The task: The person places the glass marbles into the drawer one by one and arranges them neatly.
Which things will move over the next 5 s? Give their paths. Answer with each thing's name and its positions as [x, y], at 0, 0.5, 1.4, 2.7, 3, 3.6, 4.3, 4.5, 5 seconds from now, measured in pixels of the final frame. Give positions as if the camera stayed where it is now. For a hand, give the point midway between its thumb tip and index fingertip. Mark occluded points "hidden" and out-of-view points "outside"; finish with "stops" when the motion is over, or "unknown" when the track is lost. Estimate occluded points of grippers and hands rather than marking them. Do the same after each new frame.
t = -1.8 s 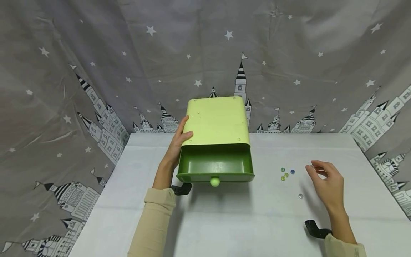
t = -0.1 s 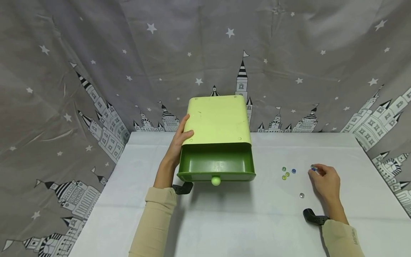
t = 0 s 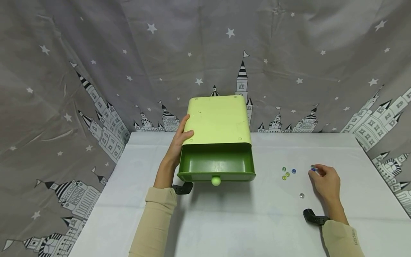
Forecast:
dark blue glass marble: [314, 169] [314, 170] [314, 169] [296, 166] [284, 165] [263, 173] [244, 166] [244, 164] hidden
right hand: [305, 169] [306, 171] [306, 170] [288, 165] [276, 167] [255, 175] [236, 169] [235, 166] [238, 164]

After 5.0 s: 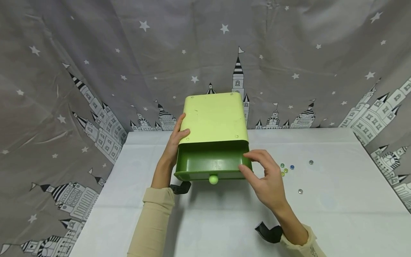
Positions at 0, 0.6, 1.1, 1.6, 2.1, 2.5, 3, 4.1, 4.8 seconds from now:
right hand: [234, 162] [238, 165] [259, 159] [283, 152] [294, 151] [297, 155] [304, 158] [303, 165] [303, 165]

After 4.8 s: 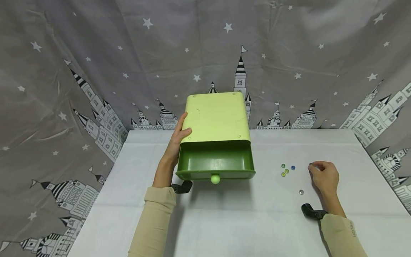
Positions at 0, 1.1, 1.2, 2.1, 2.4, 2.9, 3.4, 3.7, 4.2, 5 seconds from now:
dark grey-green glass marble: [311, 164] [311, 163] [311, 163] [314, 161] [311, 159] [302, 156] [282, 159] [272, 162] [259, 163] [249, 160]
right hand: [304, 166] [305, 164] [305, 163] [305, 161] [302, 158] [294, 156] [275, 160] [265, 164] [250, 165] [240, 162]

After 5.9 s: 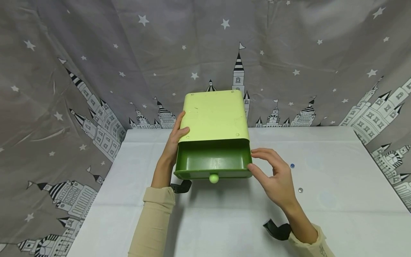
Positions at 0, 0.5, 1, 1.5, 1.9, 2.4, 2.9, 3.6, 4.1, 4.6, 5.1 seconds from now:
right hand: [242, 161] [246, 162] [259, 165] [279, 168] [287, 174] [291, 186] stops

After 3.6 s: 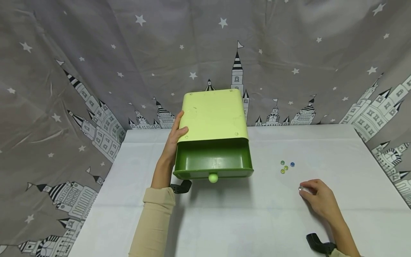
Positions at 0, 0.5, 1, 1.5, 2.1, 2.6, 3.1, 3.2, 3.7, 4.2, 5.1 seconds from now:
clear glass marble: [301, 188] [301, 189] [301, 188] [300, 187] [301, 182] [302, 170] [303, 167] [300, 168] [262, 161] [235, 155] hidden
right hand: [293, 188] [293, 189] [292, 188] [292, 188] [291, 182] [294, 172] [295, 169] [292, 170] [256, 164] [228, 158] [225, 158]

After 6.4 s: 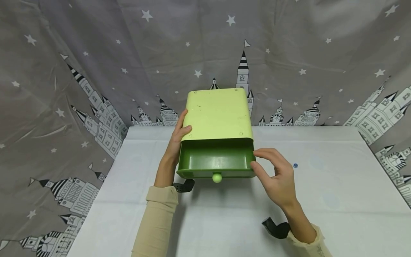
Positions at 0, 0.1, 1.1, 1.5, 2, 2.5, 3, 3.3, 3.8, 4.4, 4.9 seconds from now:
right hand: [245, 159] [248, 159] [286, 157] [288, 156] [289, 162] [288, 165] stops

